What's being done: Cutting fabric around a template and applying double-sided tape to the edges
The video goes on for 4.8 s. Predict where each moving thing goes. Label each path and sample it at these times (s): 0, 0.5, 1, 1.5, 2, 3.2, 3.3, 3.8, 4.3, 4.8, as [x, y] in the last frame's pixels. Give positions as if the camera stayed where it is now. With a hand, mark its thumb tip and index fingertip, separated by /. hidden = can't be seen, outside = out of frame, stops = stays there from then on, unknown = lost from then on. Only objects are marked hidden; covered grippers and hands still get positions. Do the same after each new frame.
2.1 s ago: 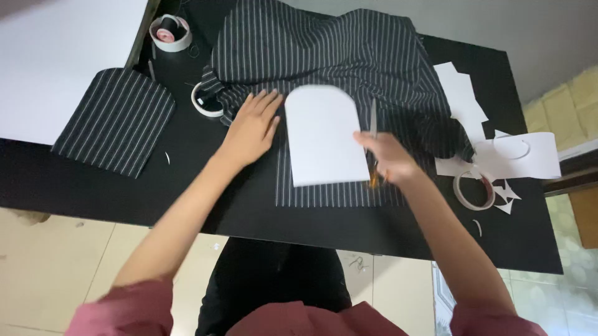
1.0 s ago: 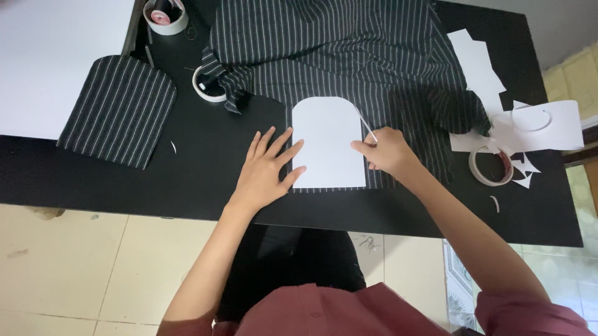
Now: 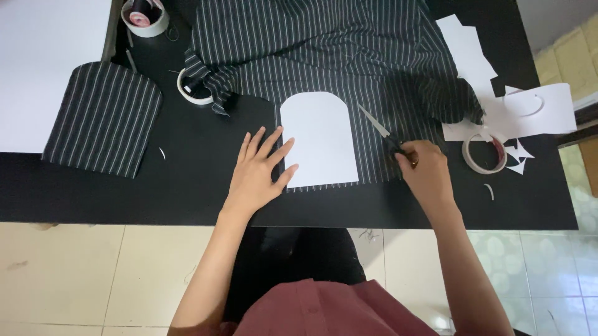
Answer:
orange and black handled scissors: [390, 138] [392, 141] [457, 182] [424, 200] [387, 234] [371, 223] [371, 223] [371, 224] [372, 216] [372, 215]
right hand: [398, 156]/[404, 151] [403, 157]/[408, 153] [441, 203]/[432, 215] [402, 229]/[402, 244] [396, 244]/[387, 275] [363, 235]/[372, 261] [362, 235]/[371, 259] [362, 231]/[369, 259] [365, 231]/[374, 254] [364, 229]/[373, 254]

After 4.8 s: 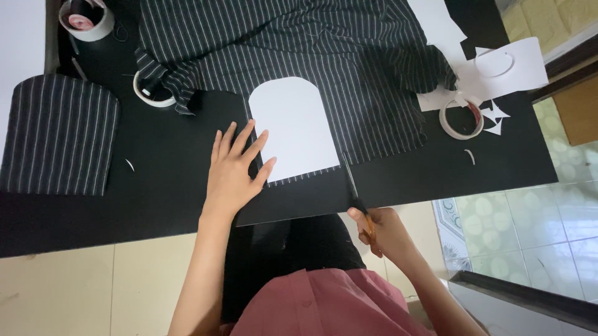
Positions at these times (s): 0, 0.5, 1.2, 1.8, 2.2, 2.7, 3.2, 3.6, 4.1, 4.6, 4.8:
orange and black handled scissors: [356, 196] [357, 196] [358, 191] [356, 190] [357, 183] [355, 184] [353, 177] [353, 177] [351, 169] [351, 167] [350, 164]
right hand: [350, 211]/[362, 234] [351, 211]/[364, 233] [351, 201]/[360, 224] [349, 204]/[364, 226] [352, 193]/[362, 220] [347, 196]/[362, 219] [347, 183]/[356, 211] [346, 187]/[358, 214] [346, 178]/[354, 205] [345, 174]/[356, 205] [346, 172]/[355, 200]

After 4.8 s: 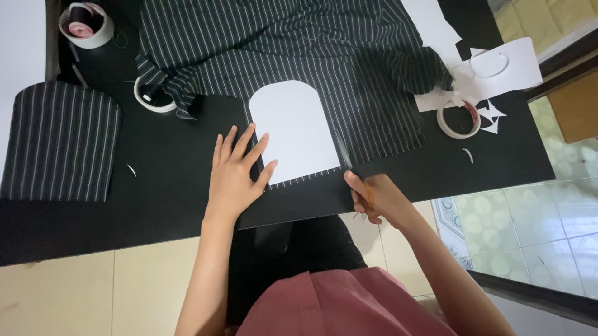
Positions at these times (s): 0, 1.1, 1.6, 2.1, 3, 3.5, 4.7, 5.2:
orange and black handled scissors: [349, 165] [347, 160] [347, 158] [346, 154] [344, 149] [342, 143] [339, 134] [338, 132]
right hand: [346, 174]/[355, 201] [340, 167]/[353, 192] [341, 162]/[352, 190] [338, 162]/[352, 187] [334, 157]/[348, 181] [332, 148]/[346, 173] [331, 137]/[343, 161] [336, 138]/[343, 157]

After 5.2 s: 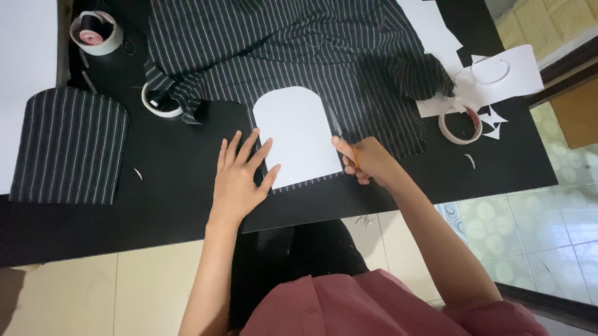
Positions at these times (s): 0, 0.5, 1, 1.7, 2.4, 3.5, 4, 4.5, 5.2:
orange and black handled scissors: [341, 136] [340, 135] [339, 130] [349, 121] [355, 105] [355, 91] [356, 89] [351, 88] [347, 87]
right hand: [338, 142]/[345, 161] [336, 145]/[344, 163] [330, 133]/[344, 157] [341, 127]/[361, 146] [351, 113]/[377, 127] [358, 103]/[387, 104] [360, 101]/[387, 100] [356, 98]/[380, 98] [353, 98]/[378, 97]

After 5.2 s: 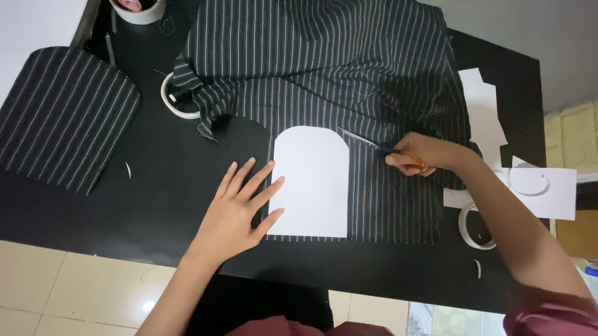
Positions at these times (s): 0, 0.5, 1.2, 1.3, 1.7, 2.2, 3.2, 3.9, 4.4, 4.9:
orange and black handled scissors: [378, 147] [374, 140] [377, 138] [375, 136] [373, 134] [368, 130] [366, 124] [362, 123] [357, 122] [354, 119]
right hand: [380, 162]/[407, 171] [377, 157]/[403, 161] [382, 154]/[403, 157] [383, 151]/[401, 153] [378, 150]/[398, 152] [377, 148]/[401, 144] [375, 138]/[397, 130] [367, 135]/[393, 130] [373, 126]/[389, 127] [364, 125]/[388, 124]

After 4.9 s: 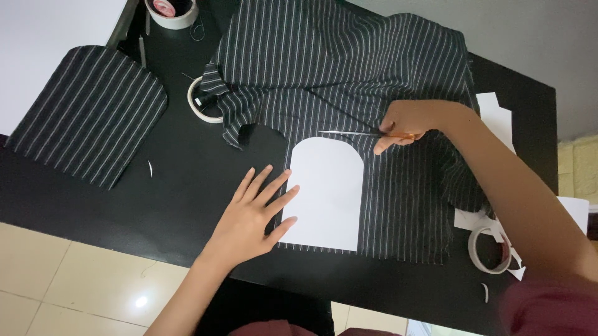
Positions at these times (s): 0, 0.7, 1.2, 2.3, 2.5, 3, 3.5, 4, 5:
orange and black handled scissors: [371, 134] [364, 130] [361, 126] [346, 117] [346, 116] [338, 112] [336, 112] [338, 109] [325, 110]
right hand: [381, 141]/[405, 142] [371, 145]/[400, 137] [381, 129]/[394, 123] [362, 126]/[380, 96] [360, 132]/[383, 96] [352, 134]/[364, 89] [357, 129]/[360, 90] [357, 121]/[363, 85] [350, 106]/[346, 88]

